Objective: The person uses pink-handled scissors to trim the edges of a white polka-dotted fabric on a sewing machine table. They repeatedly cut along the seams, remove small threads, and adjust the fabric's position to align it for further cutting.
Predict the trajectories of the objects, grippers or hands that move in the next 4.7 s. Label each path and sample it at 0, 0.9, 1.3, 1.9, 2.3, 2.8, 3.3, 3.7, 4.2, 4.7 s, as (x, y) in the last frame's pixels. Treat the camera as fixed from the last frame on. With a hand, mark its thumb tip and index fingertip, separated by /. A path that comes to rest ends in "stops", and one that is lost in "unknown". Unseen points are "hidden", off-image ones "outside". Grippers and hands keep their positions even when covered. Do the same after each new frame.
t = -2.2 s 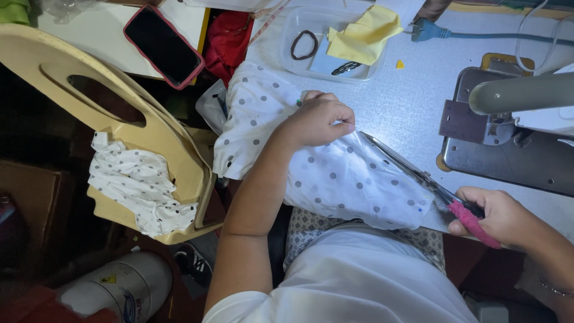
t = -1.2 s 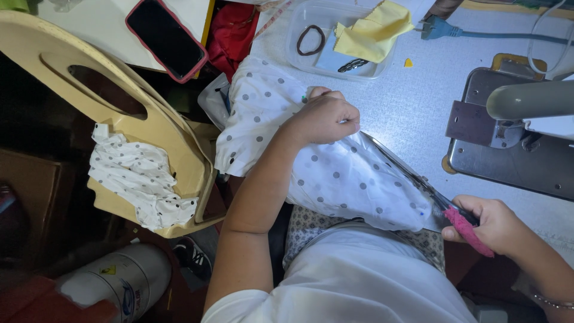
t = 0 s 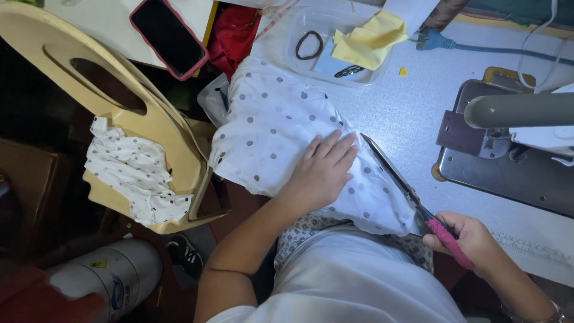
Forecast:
pink-handled scissors: (416, 201) (412, 201) (409, 202) (405, 204) (404, 205) (404, 200) (405, 194) (405, 195) (411, 191) (424, 210)
white polka-dot fabric: (309, 151) (297, 148) (296, 148) (295, 148) (295, 147) (294, 147) (294, 147) (295, 146) (297, 146) (303, 150)
left hand: (349, 175)/(355, 149) (348, 170)/(357, 147) (348, 170)/(357, 147) (348, 170)/(358, 147) (348, 170)/(358, 147) (347, 170)/(359, 148) (346, 170)/(358, 148) (346, 171)/(358, 149) (345, 172)/(356, 147) (341, 129)/(343, 132)
right hand: (422, 238)/(443, 242) (418, 240)/(441, 241) (414, 241)/(436, 241) (407, 243)/(431, 246) (406, 242)/(427, 247) (407, 241)/(424, 241) (407, 235)/(425, 233) (407, 236)/(423, 234) (409, 233)/(419, 230) (433, 258)/(447, 254)

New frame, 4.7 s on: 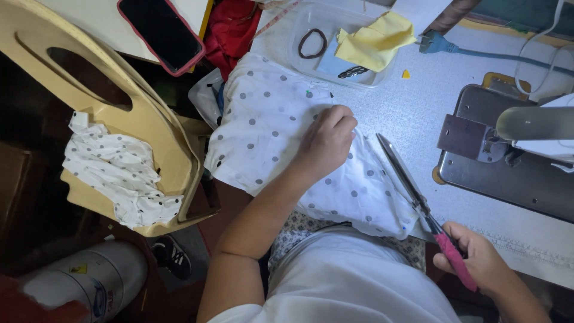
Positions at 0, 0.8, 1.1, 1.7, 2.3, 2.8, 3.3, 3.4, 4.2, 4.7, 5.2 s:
pink-handled scissors: (424, 210) (407, 199) (402, 199) (397, 199) (401, 198) (399, 199) (396, 197) (395, 197) (398, 194) (450, 166) (444, 112)
white polka-dot fabric: (307, 151) (299, 148) (298, 147) (296, 148) (298, 148) (297, 147) (296, 147) (295, 148) (296, 148) (303, 152) (303, 154)
left hand: (346, 129)/(349, 133) (350, 130)/(346, 121) (350, 132)/(345, 120) (351, 133)/(344, 122) (349, 132)/(346, 120) (343, 126)/(344, 132) (341, 126)/(344, 132) (340, 127)/(344, 133) (342, 127)/(342, 133) (341, 130)/(337, 134) (333, 122)/(335, 133)
right hand: (434, 258)/(447, 254) (409, 238)/(423, 238) (402, 236)/(416, 238) (396, 234)/(410, 239) (400, 234)/(413, 239) (401, 237)/(416, 239) (395, 233)/(415, 236) (394, 232)/(415, 236) (396, 230)/(412, 235) (448, 212)/(470, 220) (418, 151)/(424, 142)

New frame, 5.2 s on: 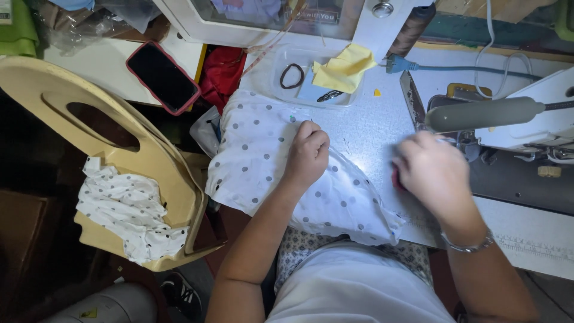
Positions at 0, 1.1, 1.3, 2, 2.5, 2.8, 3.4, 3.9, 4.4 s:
pink-handled scissors: (420, 124) (428, 141) stops
white polka-dot fabric: (294, 172) (318, 182) stops
left hand: (318, 141)/(320, 150) (328, 148)/(337, 151) (329, 150)/(338, 151) (327, 149)/(335, 151) (326, 150)/(335, 151) (325, 148)/(333, 149) (327, 149)/(334, 151) (326, 150)/(333, 152) (329, 151)/(338, 152)
right hand: (397, 159)/(402, 151) outside outside outside outside outside outside outside outside

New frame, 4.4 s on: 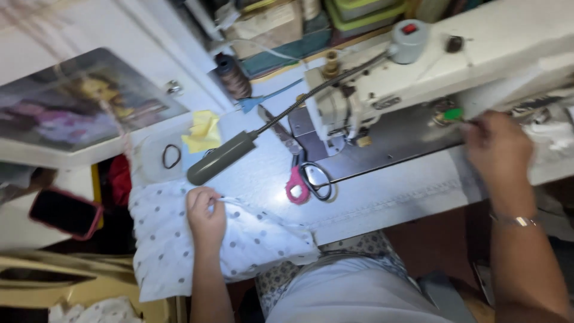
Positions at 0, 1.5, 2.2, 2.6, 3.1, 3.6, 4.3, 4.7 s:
pink-handled scissors: (295, 151) (512, 251) (543, 147) (527, 143) hidden hidden hidden hidden
white polka-dot fabric: (217, 238) (206, 240) (212, 232) (207, 243) (206, 241) (250, 238) (261, 237) (273, 232)
left hand: (214, 202)/(221, 199) (205, 207)/(205, 196) (210, 203)/(210, 192) (204, 205)/(205, 194) (192, 216)/(184, 189) (195, 220)/(190, 204) (205, 222)/(185, 203) (175, 220)/(166, 201)
right hand: (467, 125)/(474, 121) outside/(517, 282) (476, 150)/(509, 149) (495, 157)/(516, 144) (292, 258)/(297, 244) (321, 191)/(322, 185) (342, 177)/(341, 173) (370, 166)/(373, 157)

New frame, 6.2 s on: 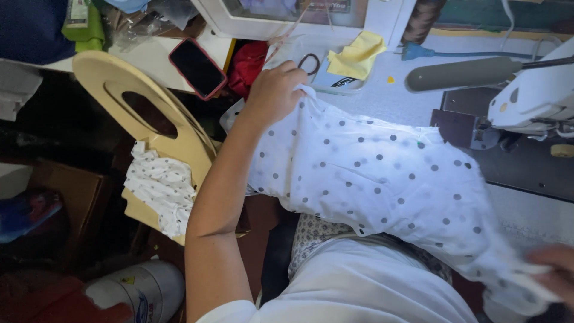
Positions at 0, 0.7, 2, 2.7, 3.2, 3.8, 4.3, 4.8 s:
white polka-dot fabric: (377, 175) (359, 170) (371, 148) (351, 162) (349, 156) (351, 160) (342, 156) (346, 160)
left hand: (302, 93)/(302, 86) (320, 130)/(316, 105) (307, 139)/(297, 124) (302, 158)/(277, 131) (275, 122)/(267, 89) (399, 215)/(412, 196) (395, 230)/(407, 205) (395, 232)/(416, 203)
right hand: (540, 273)/(529, 253) (416, 152)/(415, 139) (456, 177)/(453, 153) (429, 238)/(420, 228) (415, 190)/(423, 170) (434, 184)/(439, 165) (404, 206)/(401, 207) (415, 191)/(441, 167)

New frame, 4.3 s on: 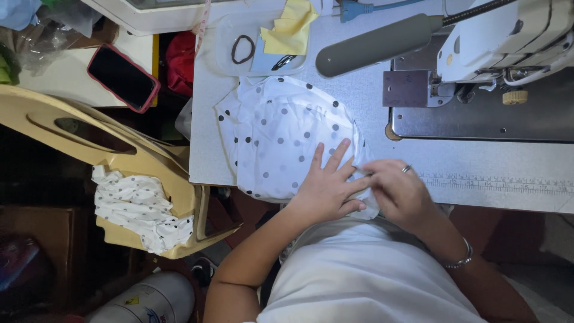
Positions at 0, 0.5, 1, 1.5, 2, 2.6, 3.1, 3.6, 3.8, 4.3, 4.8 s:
white polka-dot fabric: (296, 144) (301, 147) (325, 149) (321, 154) (315, 150) stops
left hand: (365, 208)/(373, 179) (366, 210)/(380, 176) (273, 141)/(259, 118) (344, 153)/(346, 126) (393, 157)/(399, 147) (387, 142)/(388, 146) (386, 159)/(402, 148) (386, 169)/(395, 159) (390, 177)/(380, 170) (400, 170)/(397, 169) (401, 168)/(404, 171)
right hand: (367, 184)/(364, 186) (377, 165)/(398, 134) (406, 157)/(412, 141) (397, 161)/(415, 142) (398, 163)/(411, 155) (396, 167)/(399, 166) (392, 183)/(390, 184) (392, 185)/(391, 182) (393, 184)/(394, 183) (402, 182)/(403, 181) (405, 173)/(410, 173)

